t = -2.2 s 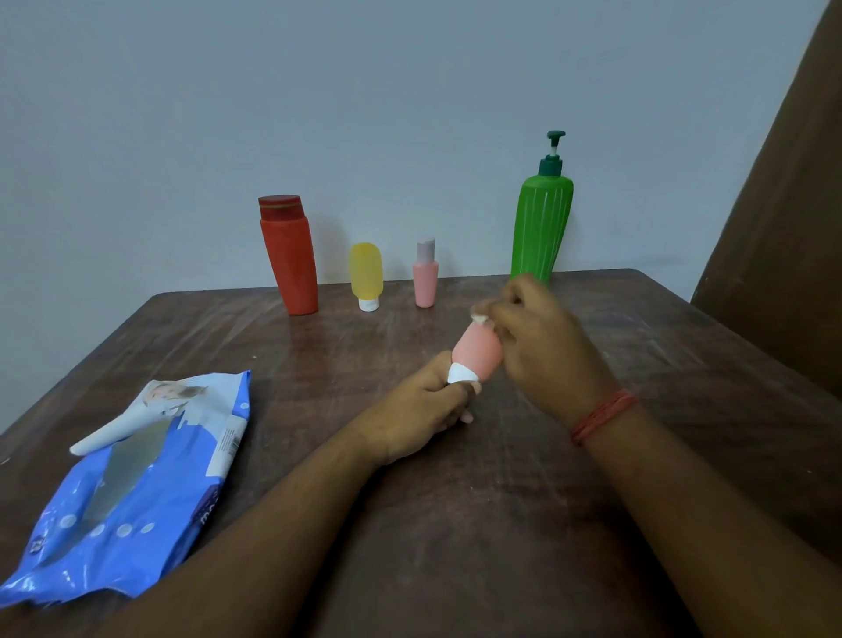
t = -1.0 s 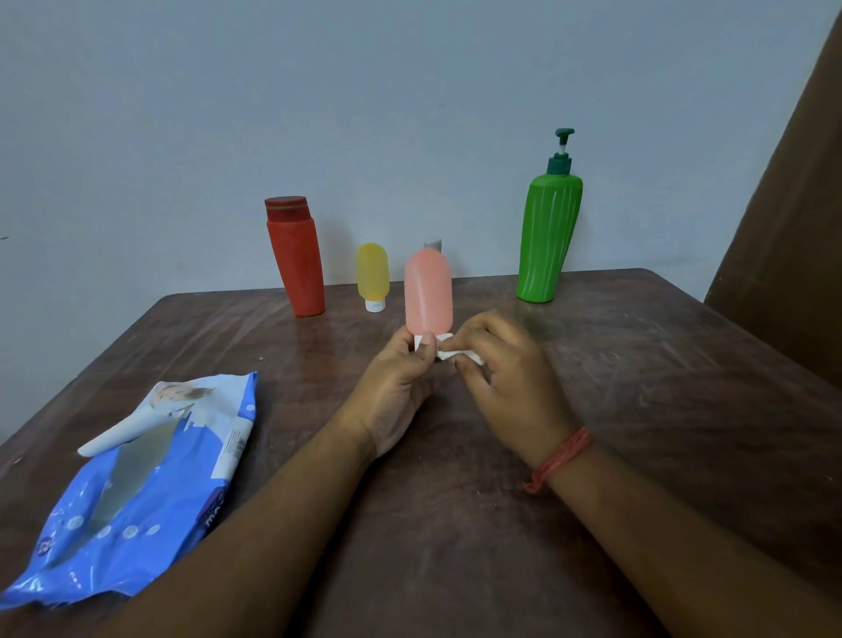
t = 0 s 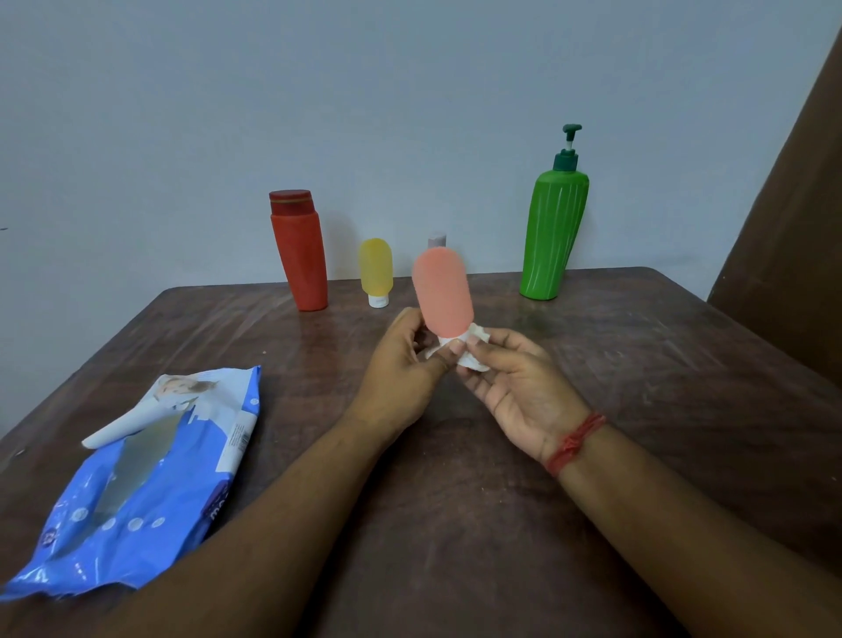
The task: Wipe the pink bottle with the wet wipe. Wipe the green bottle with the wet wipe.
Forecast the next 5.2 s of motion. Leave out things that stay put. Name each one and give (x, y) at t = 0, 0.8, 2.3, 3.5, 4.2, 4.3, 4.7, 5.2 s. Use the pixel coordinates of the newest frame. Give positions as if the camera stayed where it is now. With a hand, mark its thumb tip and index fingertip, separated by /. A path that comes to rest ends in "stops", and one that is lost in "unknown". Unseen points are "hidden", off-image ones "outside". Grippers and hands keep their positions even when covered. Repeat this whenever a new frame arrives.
peach-pink squeeze bottle with white cap: (445, 297) (452, 321) (501, 300) (497, 266) stops
white wet wipe: (474, 350) (496, 334) (579, 314) (579, 309) (580, 310) (582, 308) (672, 299) (649, 296)
left hand: (463, 337)/(456, 315) (458, 361)/(451, 349) (502, 328)/(475, 313) (492, 290)/(475, 285) (501, 302)/(471, 290) (510, 308)/(482, 296) (536, 252)/(516, 232) (570, 219)/(541, 182)
right hand: (468, 342)/(465, 331) (506, 319)/(496, 316) (580, 313)/(574, 303) (580, 302)/(576, 297) (583, 303)/(579, 297) (586, 302)/(580, 296) (673, 298)/(667, 290) (647, 298)/(644, 289)

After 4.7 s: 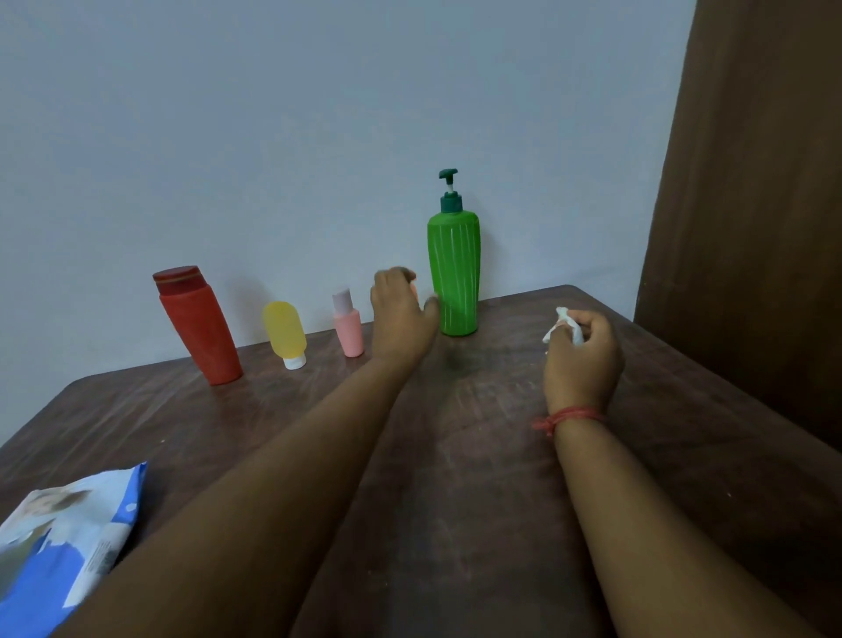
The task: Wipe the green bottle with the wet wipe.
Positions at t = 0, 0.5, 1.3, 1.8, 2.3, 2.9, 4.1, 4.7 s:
white wet wipe: (563, 325) (542, 325) (517, 326) (389, 376) (363, 367) (344, 350) (364, 338) (394, 347)
green pump bottle: (455, 266) (458, 267) (436, 308) (328, 447) (318, 458) (330, 485) (329, 485) (321, 486)
left hand: (433, 295)/(412, 277) (465, 257)/(434, 225) (428, 289)/(411, 263) (313, 403)/(321, 382) (249, 385)/(354, 397) (303, 397)/(386, 413) (300, 402)/(388, 406) (295, 401)/(386, 414)
right hand: (564, 325)/(557, 317) (541, 327)/(537, 318) (516, 330)/(510, 323) (393, 380)/(383, 369) (384, 376)/(358, 362) (380, 362)/(350, 351) (387, 355)/(358, 339) (384, 361)/(385, 332)

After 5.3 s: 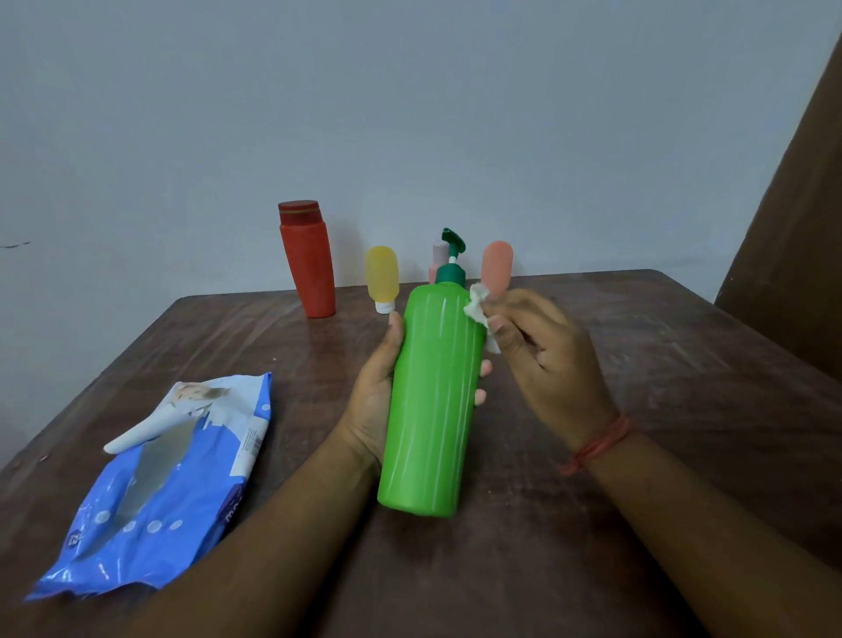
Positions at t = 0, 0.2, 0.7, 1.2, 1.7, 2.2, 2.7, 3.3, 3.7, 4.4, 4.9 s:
white wet wipe: (479, 306) (487, 305) (481, 314) (476, 307) (485, 311) (474, 305) (471, 308) (484, 296) (488, 290) (480, 311) (486, 304)
green pump bottle: (434, 387) (437, 387) (439, 387) (441, 388) (438, 385) (442, 385) (449, 388) (454, 397) (455, 396) (459, 402) (453, 366)
left hand: (402, 316)/(485, 336) (401, 316)/(493, 344) (414, 321)/(491, 340) (422, 321)/(498, 343) (419, 321)/(493, 341) (428, 320)/(495, 345) (458, 338)/(492, 349) (471, 348)/(486, 344) (469, 347)/(485, 342) (484, 355)/(494, 344) (430, 328)/(494, 346)
right hand: (494, 315)/(482, 309) (485, 319)/(488, 315) (497, 320)/(488, 317) (490, 314)/(481, 302) (504, 318)/(497, 308) (504, 310)/(483, 296) (499, 314)/(484, 303) (500, 306)/(488, 290) (509, 301)/(487, 277) (506, 313)/(477, 308) (495, 311)/(490, 301)

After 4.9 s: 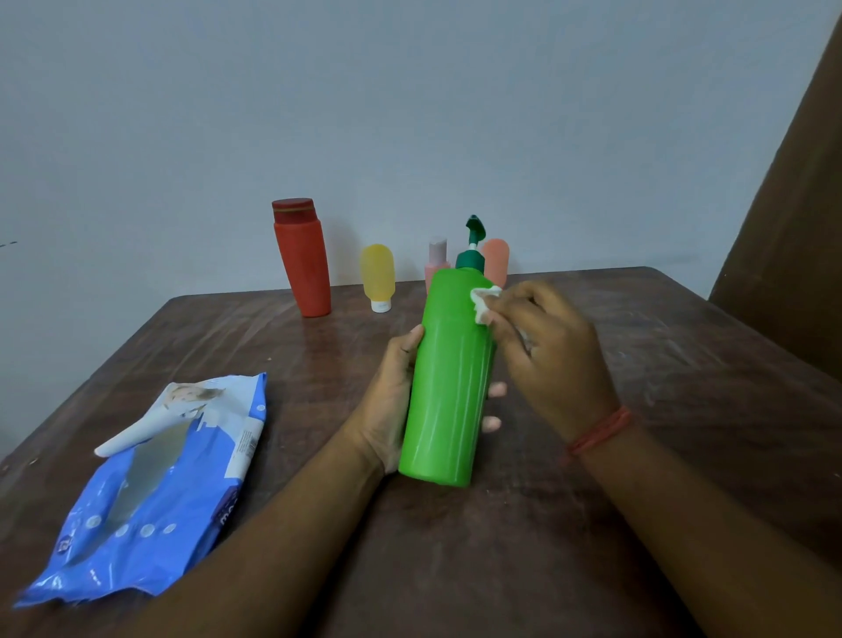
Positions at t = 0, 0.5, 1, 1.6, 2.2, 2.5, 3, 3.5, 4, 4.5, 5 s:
white wet wipe: (483, 303) (500, 323) (506, 316) (449, 312) (490, 302) (486, 311) (505, 316) (544, 307) (481, 318) (471, 335) (490, 345)
green pump bottle: (450, 366) (442, 363) (444, 363) (439, 364) (448, 365) (449, 363) (455, 368) (468, 373) (470, 375) stops
left hand: (427, 328)/(492, 345) (415, 326)/(490, 350) (419, 324)/(493, 351) (419, 322)/(485, 340) (421, 328)/(491, 349) (421, 327)/(489, 346) (431, 331)/(497, 351) (452, 333)/(510, 358) (458, 335)/(508, 353) (468, 357)/(499, 348) (463, 354)/(494, 344)
right hand: (492, 310)/(487, 300) (496, 309)/(501, 298) (497, 312)/(497, 304) (491, 351)/(448, 315) (532, 348)/(488, 308) (521, 359)/(480, 321) (527, 342)/(499, 311) (534, 315)/(540, 294) (513, 335)/(483, 317) (513, 347)/(471, 330) (519, 350)/(491, 339)

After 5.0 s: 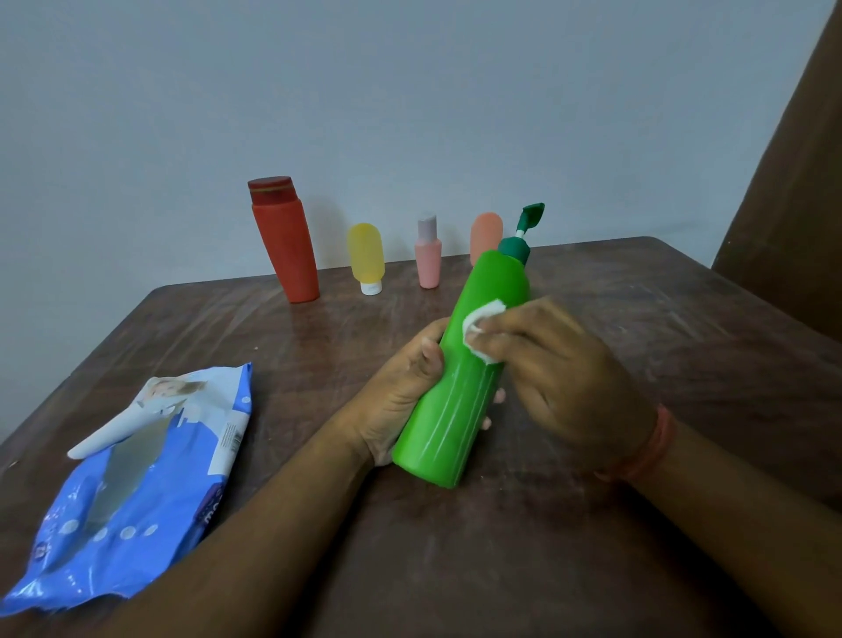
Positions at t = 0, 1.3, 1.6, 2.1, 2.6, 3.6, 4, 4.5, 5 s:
white wet wipe: (482, 326) (518, 319) (528, 310) (489, 298) (477, 329) (449, 360) (468, 332) (489, 341) (500, 320)
green pump bottle: (464, 363) (459, 344) (463, 351) (452, 349) (449, 345) (444, 339) (445, 336) (446, 338) (455, 335)
left hand: (451, 338)/(487, 324) (416, 311)/(494, 340) (421, 313)/(496, 347) (415, 310)/(486, 336) (410, 309)/(480, 330) (401, 309)/(470, 328) (400, 311)/(474, 328) (407, 308)/(475, 331) (411, 311)/(491, 335)
right hand: (513, 330)/(482, 319) (517, 304)/(523, 301) (524, 299)/(532, 289) (501, 316)/(482, 301) (492, 338)/(479, 318) (484, 360)/(452, 359) (489, 350)/(468, 344) (485, 347)/(491, 340) (498, 331)/(503, 325)

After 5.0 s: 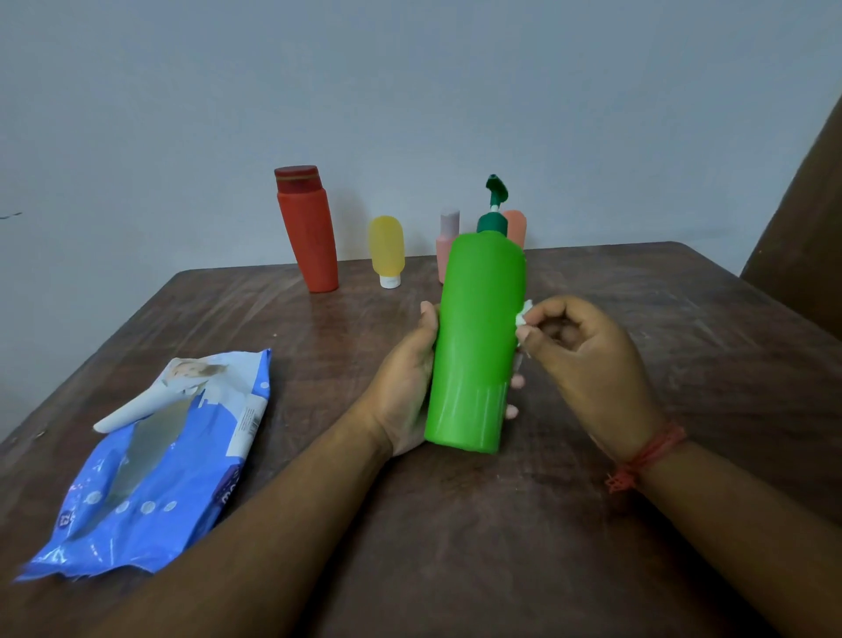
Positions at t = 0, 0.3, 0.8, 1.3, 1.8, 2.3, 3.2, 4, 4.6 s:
white wet wipe: (524, 318) (528, 282) (470, 340) (475, 360) (490, 352) (501, 327) (489, 291) (456, 342) (475, 344)
green pump bottle: (476, 332) (484, 336) (493, 343) (487, 345) (484, 345) (484, 344) (498, 352) (464, 320) (444, 308)
left hand: (433, 305)/(513, 333) (448, 308)/(503, 319) (442, 304)/(506, 326) (441, 307)/(499, 324) (440, 308)/(497, 321) (441, 307)/(497, 319) (454, 307)/(520, 333) (415, 293)/(478, 309) (404, 295)/(456, 306)
right hand: (520, 330)/(526, 324) (548, 308)/(531, 288) (513, 356)/(470, 349) (524, 357)/(484, 359) (519, 358)/(496, 352) (522, 351)/(500, 343) (537, 320)/(491, 297) (497, 362)/(462, 339) (492, 358)/(480, 352)

